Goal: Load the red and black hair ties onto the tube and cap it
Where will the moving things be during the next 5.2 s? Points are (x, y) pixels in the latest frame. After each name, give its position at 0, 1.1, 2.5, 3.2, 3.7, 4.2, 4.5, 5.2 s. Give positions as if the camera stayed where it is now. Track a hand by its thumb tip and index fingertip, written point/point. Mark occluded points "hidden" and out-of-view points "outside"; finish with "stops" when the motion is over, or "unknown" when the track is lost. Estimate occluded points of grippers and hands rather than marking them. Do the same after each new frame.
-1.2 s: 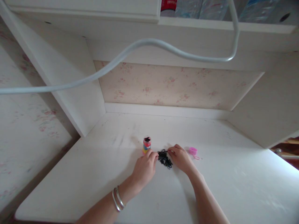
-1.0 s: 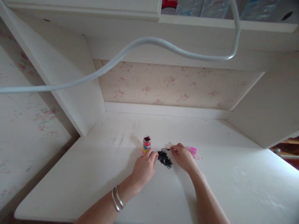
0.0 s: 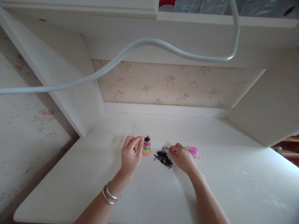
small black hair tie: hidden hidden hidden (155, 156) (154, 155) (154, 150) (147, 137) (147, 138)
left hand: (143, 141)/(144, 139) (142, 138)/(145, 140) (138, 140)/(142, 141) (155, 163)/(153, 165) (152, 158)/(152, 161) (151, 154)/(153, 153) (144, 143)/(145, 140) (145, 145)/(146, 143)
right hand: (171, 149)/(169, 152) (173, 146)/(171, 149) (157, 136)/(154, 138) (170, 150)/(166, 145) (171, 147)/(168, 149) stops

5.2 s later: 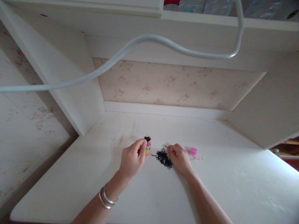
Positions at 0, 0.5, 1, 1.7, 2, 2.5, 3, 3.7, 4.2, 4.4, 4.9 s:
small black hair tie: (165, 147) (154, 138) (147, 137) hidden hidden hidden hidden hidden hidden hidden hidden
left hand: (146, 145)/(146, 143) (155, 162)/(156, 159) (155, 161)/(155, 161) (156, 161)/(156, 162) (157, 160)/(157, 160) (157, 161)/(157, 161) (156, 158)/(156, 160) (144, 140)/(145, 138) (144, 139)/(145, 140) (144, 140)/(145, 139) (143, 143)/(142, 138)
right hand: (169, 147)/(167, 149) (159, 141)/(155, 141) (151, 138)/(147, 138) (154, 140)/(151, 137) (165, 141)/(162, 141) (168, 148)/(165, 149) (169, 148)/(166, 149) (170, 148)/(166, 149) (169, 148)/(166, 150) (168, 148)/(166, 150) (154, 143)/(151, 135)

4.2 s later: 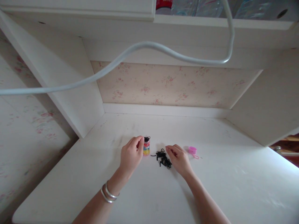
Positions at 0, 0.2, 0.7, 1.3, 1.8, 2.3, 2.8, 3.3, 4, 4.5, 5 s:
left hand: (143, 140)/(144, 140) (142, 140)/(143, 140) (141, 144)/(141, 138) (144, 146)/(144, 141) (145, 146)/(143, 141) (145, 145)/(143, 140) (146, 146)/(144, 142) (146, 147)/(143, 141) (148, 152)/(146, 149) (161, 167)/(159, 166) (155, 157)/(156, 157)
right hand: (168, 148)/(165, 150) (167, 148)/(165, 150) (152, 143)/(150, 135) (150, 145)/(144, 141) (150, 145)/(144, 143) (157, 146)/(146, 138) (153, 147)/(144, 142) (154, 144)/(145, 138) (171, 145)/(165, 140) (166, 164)/(164, 165) (166, 161)/(164, 165)

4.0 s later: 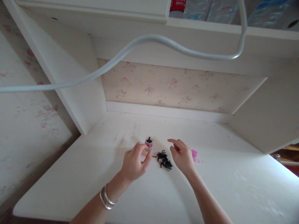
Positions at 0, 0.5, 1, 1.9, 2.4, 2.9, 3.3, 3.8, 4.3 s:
small black hair tie: hidden hidden hidden (167, 155) (154, 138) (148, 138) (148, 137) hidden hidden
left hand: (151, 153)/(149, 150) (162, 168)/(160, 167) (157, 158)/(159, 158) (146, 143)/(148, 142) (156, 162)/(158, 163) (157, 164)/(157, 158) (157, 163)/(157, 160) (157, 164)/(157, 162) (156, 163)/(156, 163)
right hand: (173, 147)/(167, 142) (167, 166)/(165, 167) (167, 162)/(165, 166) (170, 156)/(167, 156) (158, 138)/(155, 139) (151, 140)/(149, 141) (151, 138)/(148, 140) (151, 140)/(149, 144) (150, 144)/(147, 143)

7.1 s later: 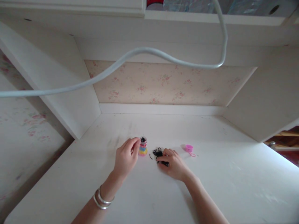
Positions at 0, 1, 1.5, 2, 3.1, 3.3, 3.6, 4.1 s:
small black hair tie: hidden (158, 150) (143, 138) (143, 139) hidden hidden hidden hidden
left hand: (140, 144)/(141, 141) (137, 145)/(138, 145) (143, 154)/(143, 159) (143, 155)/(143, 159) (146, 158)/(145, 162) (146, 158)/(145, 162) (147, 159)/(147, 161) (150, 160)/(150, 164)
right hand: (161, 163)/(157, 162) (162, 149)/(161, 151) (145, 136)/(144, 138) (145, 135)/(144, 138) (150, 146)/(140, 141) (152, 145)/(143, 139) (164, 147)/(161, 146) (169, 160)/(165, 160)

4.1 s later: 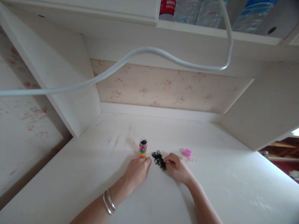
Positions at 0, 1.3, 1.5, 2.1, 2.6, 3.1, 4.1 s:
small black hair tie: (150, 158) (143, 141) (144, 141) (144, 140) hidden hidden hidden
left hand: (149, 163)/(148, 166) (139, 141)/(141, 140) (139, 142)/(141, 141) (141, 141)/(142, 138) stops
right hand: (168, 164)/(164, 163) (167, 161)/(167, 163) (168, 161)/(168, 164) (169, 160)/(166, 162) (169, 162)/(168, 163) (170, 160)/(169, 164) (173, 163)/(171, 166)

